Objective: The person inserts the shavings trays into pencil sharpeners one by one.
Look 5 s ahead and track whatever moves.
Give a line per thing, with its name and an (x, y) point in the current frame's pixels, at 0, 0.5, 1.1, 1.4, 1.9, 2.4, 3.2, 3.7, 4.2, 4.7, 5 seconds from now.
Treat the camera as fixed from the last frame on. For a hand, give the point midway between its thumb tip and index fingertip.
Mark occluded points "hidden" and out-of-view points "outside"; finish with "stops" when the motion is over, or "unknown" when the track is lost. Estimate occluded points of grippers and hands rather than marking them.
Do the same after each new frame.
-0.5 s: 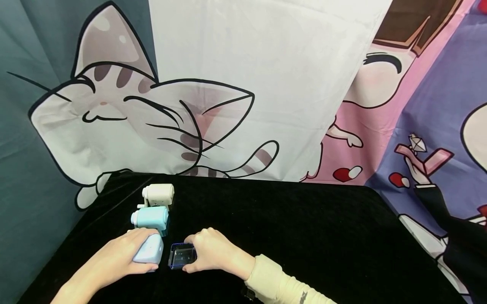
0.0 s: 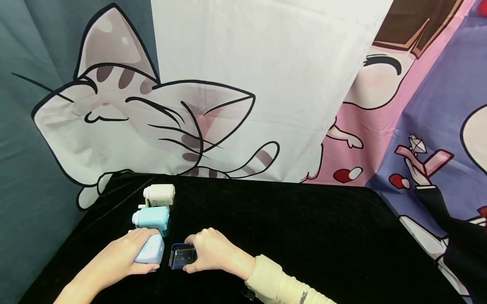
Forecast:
transparent dark blue shavings tray: (183, 256) (176, 254) (171, 254) (169, 254) stops
right hand: (183, 259) (176, 258) (167, 259) (163, 259) (161, 259) (160, 259) (162, 263) (165, 260) (164, 260) (162, 261) (162, 264)

